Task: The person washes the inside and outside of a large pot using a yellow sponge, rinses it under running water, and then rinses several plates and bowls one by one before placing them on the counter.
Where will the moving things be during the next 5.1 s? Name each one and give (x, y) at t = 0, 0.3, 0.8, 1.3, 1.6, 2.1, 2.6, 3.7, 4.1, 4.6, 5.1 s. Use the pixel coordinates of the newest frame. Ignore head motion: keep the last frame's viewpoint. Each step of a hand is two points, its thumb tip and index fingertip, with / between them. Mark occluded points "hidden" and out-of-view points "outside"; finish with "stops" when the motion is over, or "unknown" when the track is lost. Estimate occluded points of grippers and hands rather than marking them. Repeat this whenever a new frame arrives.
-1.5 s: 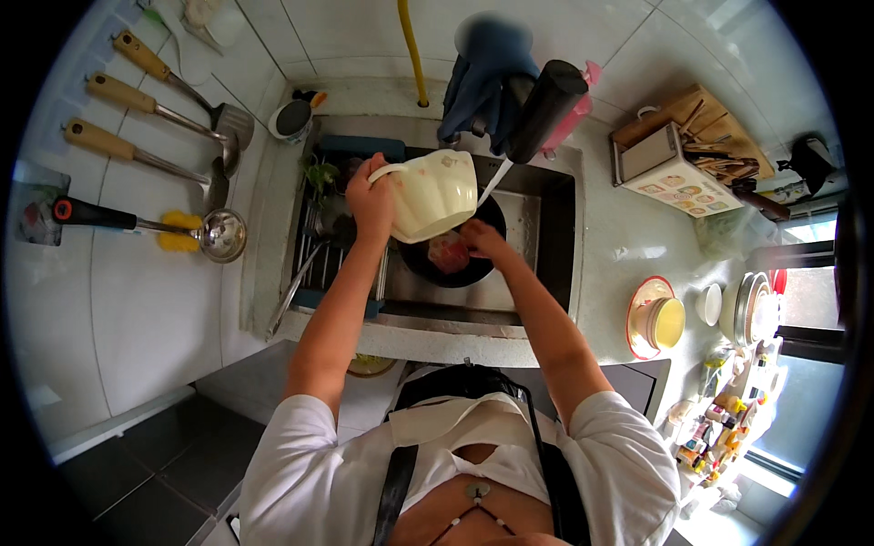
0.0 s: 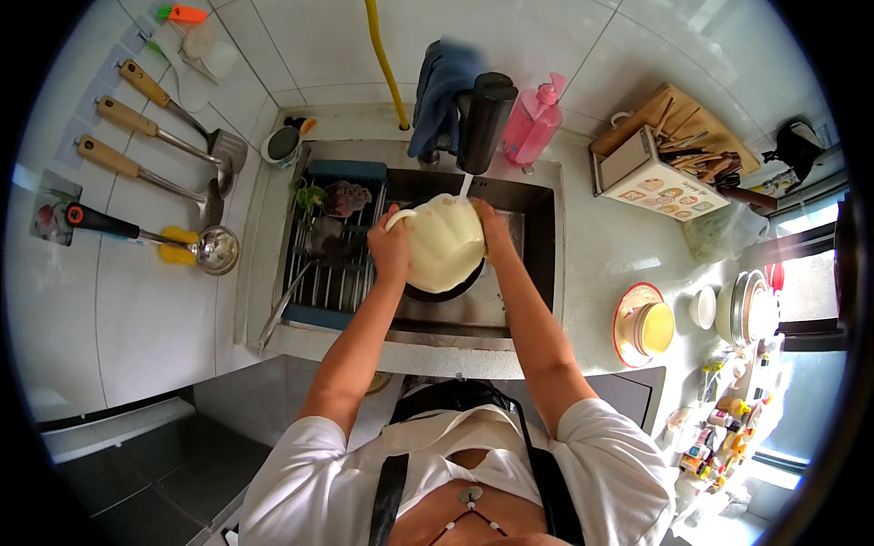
cream scalloped pot with handles: (441, 243) (440, 226) (428, 226) (417, 232) (419, 239) (396, 233) (400, 243) (451, 232) (462, 233) (456, 240) (474, 250)
yellow sponge: hidden hidden (451, 250) (470, 226) (453, 193) (467, 255) hidden hidden hidden hidden hidden
left hand: (397, 207)/(407, 216) (402, 214)/(406, 209) (382, 226)/(395, 220) (363, 225)/(371, 220) (364, 222)/(370, 215) (343, 236)/(357, 226) (367, 228)/(370, 240) (396, 250)/(402, 241) (436, 252)/(435, 257) (412, 248)/(412, 228) (425, 242)/(433, 218)
right hand: (484, 201)/(469, 198) (422, 232)/(418, 216) (449, 265)/(451, 241) (477, 197)/(460, 194) (459, 188)/(452, 186) (477, 223)/(465, 239) (462, 219)/(447, 232) (492, 243)/(491, 215) (509, 236)/(509, 204) (492, 252)/(491, 234) (503, 267)/(504, 254)

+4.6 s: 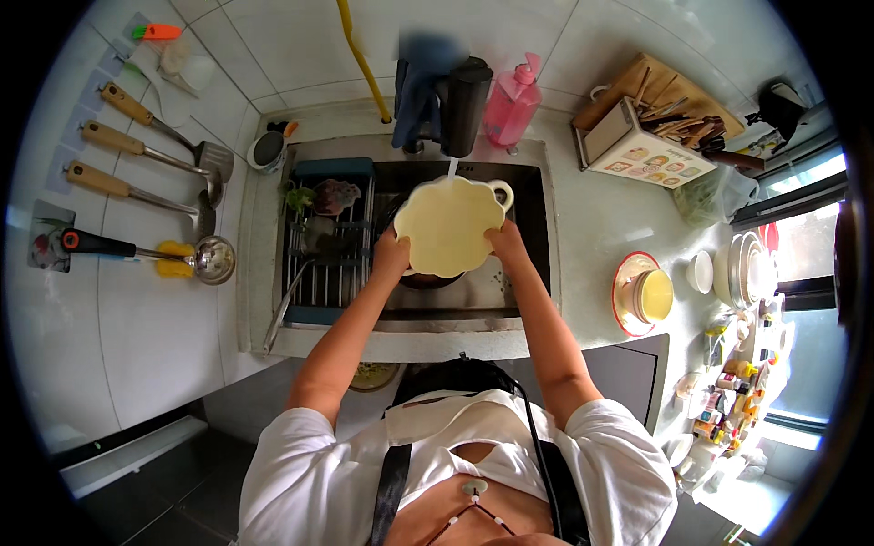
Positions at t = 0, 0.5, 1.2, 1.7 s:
cream scalloped pot with handles: (449, 225) (468, 233) (552, 253) (701, 306)
left hand: (407, 237)/(405, 217) (419, 229)/(425, 204) (513, 246)/(520, 222) (694, 296)/(706, 272)
right hand: (486, 234)/(483, 216) (499, 247)/(498, 235) (580, 269)/(584, 252) (704, 315)/(710, 305)

